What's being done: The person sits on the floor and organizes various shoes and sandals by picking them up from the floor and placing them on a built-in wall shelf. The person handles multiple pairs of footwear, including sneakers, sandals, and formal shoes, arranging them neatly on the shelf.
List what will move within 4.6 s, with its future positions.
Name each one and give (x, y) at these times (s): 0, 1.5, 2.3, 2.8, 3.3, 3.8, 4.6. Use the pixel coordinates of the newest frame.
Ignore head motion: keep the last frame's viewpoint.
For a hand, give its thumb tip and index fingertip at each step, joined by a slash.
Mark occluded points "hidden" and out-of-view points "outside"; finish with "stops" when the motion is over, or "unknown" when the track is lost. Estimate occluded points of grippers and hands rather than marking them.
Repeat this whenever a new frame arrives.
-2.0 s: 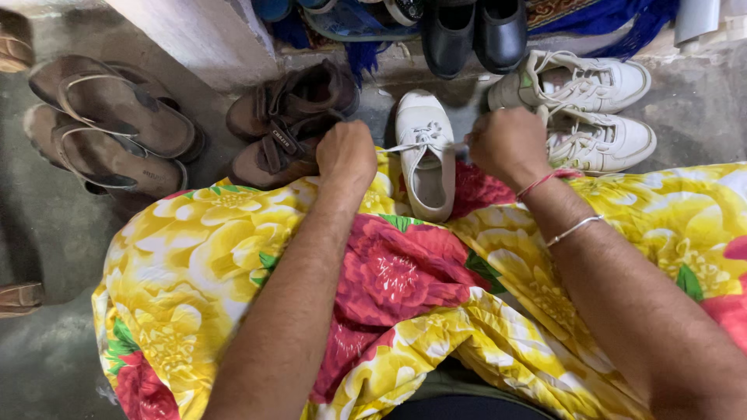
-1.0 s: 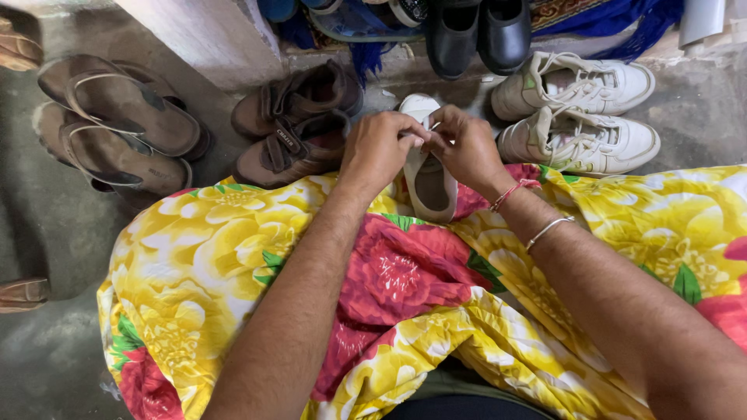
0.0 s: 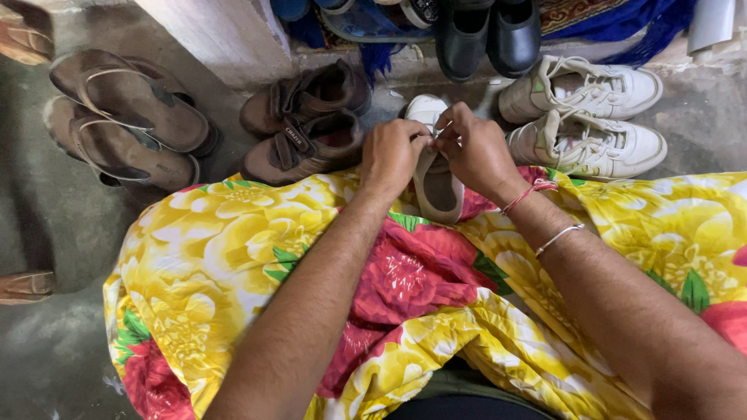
small white canvas shoe: (437, 163) (417, 154) hidden hidden hidden hidden hidden
left hand: (429, 139)/(427, 135) (401, 136)/(388, 132) unknown
right hand: (435, 142)/(447, 126) (444, 167)/(448, 150) unknown

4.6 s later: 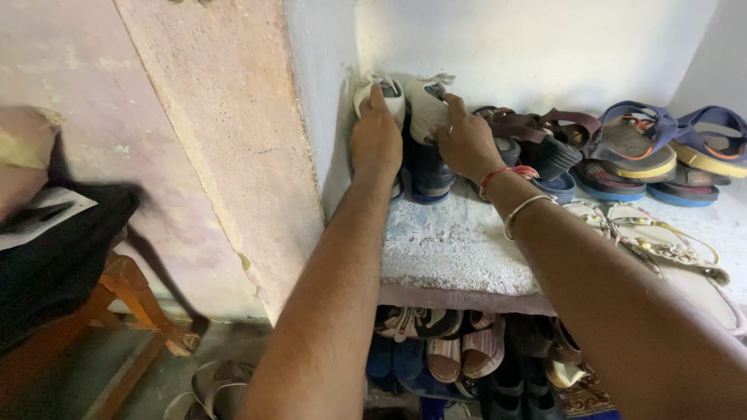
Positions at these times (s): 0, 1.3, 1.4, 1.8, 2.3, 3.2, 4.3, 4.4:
left hand: (390, 118)/(371, 81) (456, 223)/(444, 217) (464, 240)/(451, 239) (486, 296)/(463, 261) outside/(414, 404) outside outside outside
right hand: (437, 130)/(450, 95) (456, 309)/(466, 256) (459, 309)/(473, 253) (481, 332)/(492, 273) outside outside outside outside

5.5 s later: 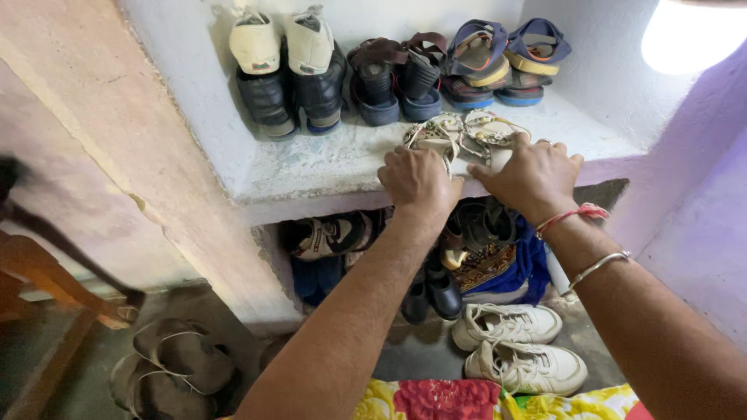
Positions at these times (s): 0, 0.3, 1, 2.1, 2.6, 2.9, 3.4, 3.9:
cream sandal with patterned straps: (433, 142) (424, 141) outside (222, 7) hidden hidden hidden hidden
cream sandal with patterned straps: (495, 136) (505, 133) outside (272, 3) hidden hidden hidden hidden
white sports sneaker: (525, 367) (525, 367) (525, 367) (525, 367) (525, 367) (525, 367) (525, 367) (539, 354)
left hand: (461, 182)/(417, 165) (436, 163)/(409, 156) outside (254, 40)/(217, 8) (358, 165)/(340, 153) (366, 180)/(346, 160) (428, 297)/(426, 267) (467, 331)/(475, 320)
right hand: (470, 172)/(518, 144) (503, 158)/(532, 145) (335, 4)/(350, 11) (282, 33)/outside (379, 149)/(393, 126) (394, 177)/(406, 175) (466, 296)/(472, 281) (482, 349)/(488, 347)

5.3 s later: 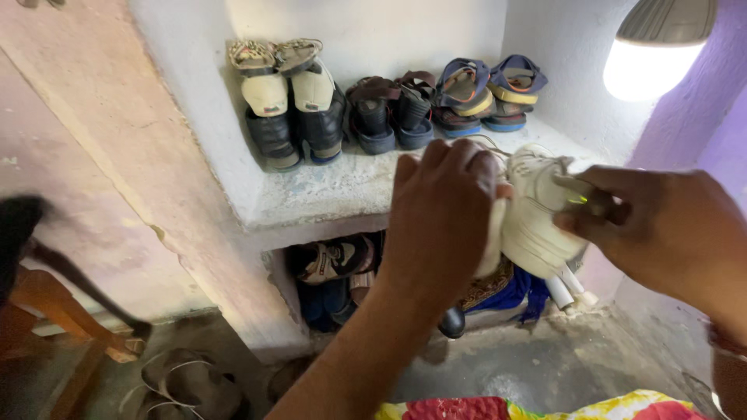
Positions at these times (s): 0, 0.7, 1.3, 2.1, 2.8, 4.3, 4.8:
white sports sneaker: (490, 210) (371, 171) (409, 71) (457, 47) (458, 59) (452, 71) (452, 71)
white sports sneaker: (542, 212) (435, 170) (483, 83) (502, 44) (506, 52) (503, 63) (503, 63)
left hand: (509, 191)/(488, 178) (396, 200)/(340, 145) (445, 136)/(392, 89) (482, 65)/(441, 32) (486, 113)/(457, 62) (380, 176)/(367, 172) unknown
right hand: (563, 218)/(571, 197) (428, 206)/(473, 141) (468, 138)/(533, 80) (488, 67)/(532, 18) (492, 105)/(527, 65) (434, 166)/(446, 165) unknown

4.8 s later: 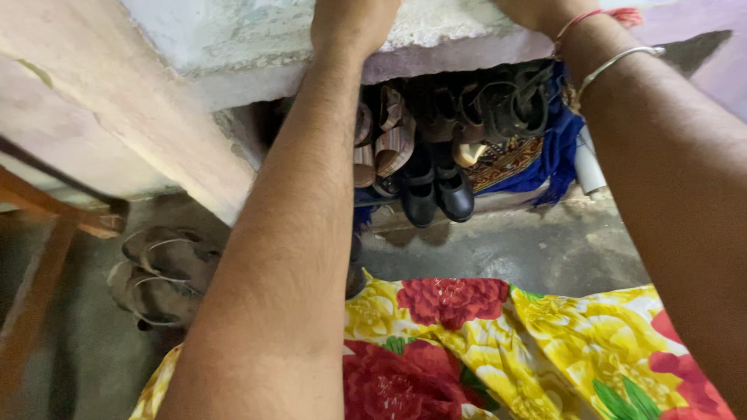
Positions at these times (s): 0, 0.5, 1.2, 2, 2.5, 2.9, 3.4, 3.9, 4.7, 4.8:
brown velcro shoe: hidden (232, 324) (232, 324) (280, 277) (301, 267) (292, 215) outside outside outside outside
brown velcro shoe: hidden (243, 284) (243, 284) (285, 245) (308, 228) (310, 100) outside outside outside outside

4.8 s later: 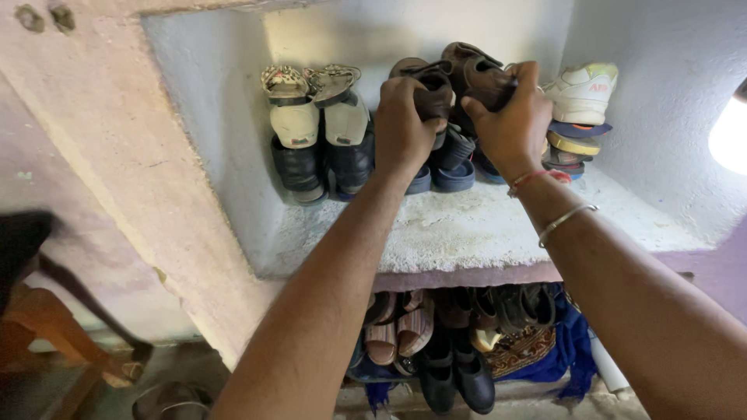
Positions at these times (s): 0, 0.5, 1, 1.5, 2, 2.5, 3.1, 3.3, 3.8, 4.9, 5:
brown velcro shoe: (420, 91) (421, 110) (420, 111) (410, 119) (410, 119) (410, 119) (386, 119) (395, 118) stops
brown velcro shoe: (479, 77) (456, 108) (468, 105) (464, 115) (464, 115) (451, 102) (465, 107) (465, 107) (443, 103) (447, 110) (447, 110)
left hand: (442, 122)/(420, 92) (433, 124)/(403, 86) (434, 167)/(405, 117) (385, 213)/(367, 188) (378, 229)/(364, 219) (385, 231)/(366, 219) (386, 234)/(364, 225) (386, 232)/(365, 222) stops
right hand: (465, 103)/(510, 79) (445, 124)/(476, 78) (455, 161)/(498, 98) (414, 229)/(435, 183) (401, 236)/(425, 206) (438, 152)/(437, 78) (393, 155)/(384, 90) (399, 150)/(410, 72) (445, 140)/(440, 94) (428, 168)/(455, 118) (419, 198)/(449, 158)

